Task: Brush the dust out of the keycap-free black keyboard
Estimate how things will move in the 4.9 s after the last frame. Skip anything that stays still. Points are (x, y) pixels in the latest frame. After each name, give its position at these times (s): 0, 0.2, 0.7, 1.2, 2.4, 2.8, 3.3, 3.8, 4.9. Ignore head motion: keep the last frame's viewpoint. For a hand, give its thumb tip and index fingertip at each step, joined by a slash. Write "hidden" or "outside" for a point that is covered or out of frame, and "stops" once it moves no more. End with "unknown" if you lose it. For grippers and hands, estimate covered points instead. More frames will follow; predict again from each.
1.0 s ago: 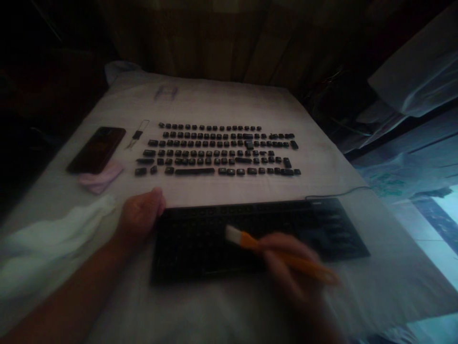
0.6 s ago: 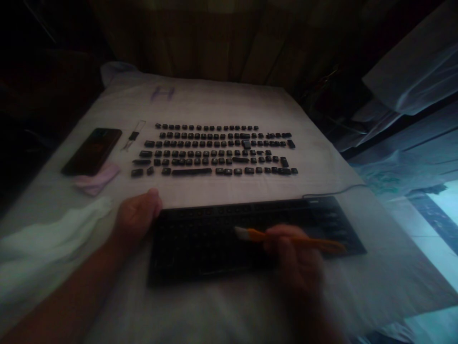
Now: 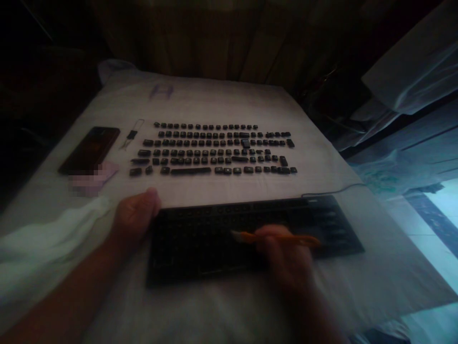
orange-handled brush: (275, 239) (272, 243) (270, 246) (271, 249) (269, 248) (284, 242) (275, 239) (273, 244) (283, 244)
left hand: (156, 188)/(151, 217) (156, 188)/(151, 218) (159, 187)/(151, 218) (157, 189)/(150, 219) (147, 185)/(156, 209) (149, 184)/(155, 211) (146, 184)/(153, 200) (160, 193)/(162, 191) (162, 193)/(164, 192)
right hand: (266, 237)/(253, 236) (262, 239)/(251, 240) (258, 243)/(248, 244) (261, 246)/(248, 245) (257, 245)/(248, 247) (276, 236)/(263, 237) (266, 235)/(255, 236) (262, 242)/(252, 241) (272, 237)/(261, 239)

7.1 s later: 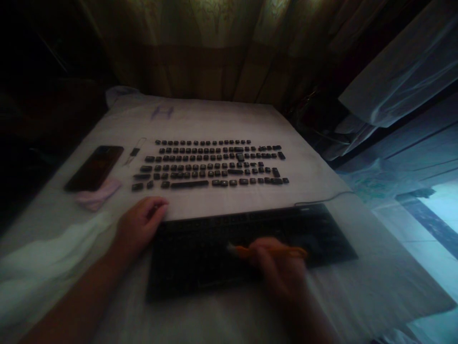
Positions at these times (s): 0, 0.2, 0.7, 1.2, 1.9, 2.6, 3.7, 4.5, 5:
orange-handled brush: (268, 252) (268, 256) (293, 248) (282, 249) (276, 249) (281, 249) (289, 249) (276, 250) (285, 248)
right hand: (257, 248)/(250, 253) (257, 253)/(249, 256) (288, 240)/(271, 243) (273, 243)/(262, 246) (268, 244)/(256, 246) (272, 242)/(261, 247) (284, 242)/(269, 244) (267, 245)/(256, 250) (281, 241)/(266, 244)

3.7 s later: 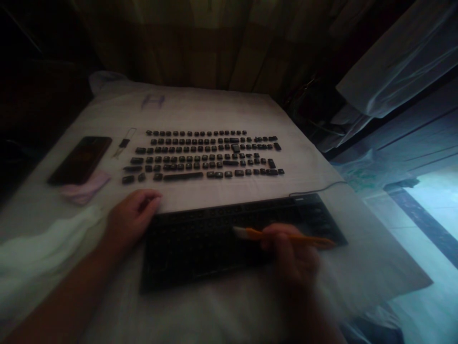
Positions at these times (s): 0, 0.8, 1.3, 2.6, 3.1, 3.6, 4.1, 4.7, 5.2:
orange-handled brush: (283, 238) (270, 239) (279, 237) (298, 230) (291, 227) (286, 230) (281, 232) (287, 234) (286, 233)
right hand: (278, 231)/(263, 234) (261, 234)/(251, 240) (275, 230)/(260, 234) (288, 224)/(281, 223) (284, 221)/(274, 226) (276, 227)/(268, 231) (270, 229)/(262, 233) (276, 229)/(268, 231) (275, 228)/(268, 232)

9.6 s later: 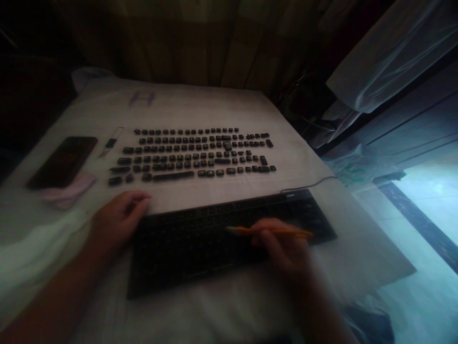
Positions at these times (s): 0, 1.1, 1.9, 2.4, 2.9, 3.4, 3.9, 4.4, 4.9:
orange-handled brush: (270, 232) (270, 231) (284, 225) (287, 224) (279, 225) (278, 228) stops
right hand: (259, 231)/(249, 231) (254, 230)/(248, 236) (272, 220)/(262, 222) (274, 221)/(264, 225) (263, 222)/(256, 228) (265, 227)/(256, 228) (266, 224)/(258, 230) (263, 225)/(255, 231) (263, 227)/(254, 228)

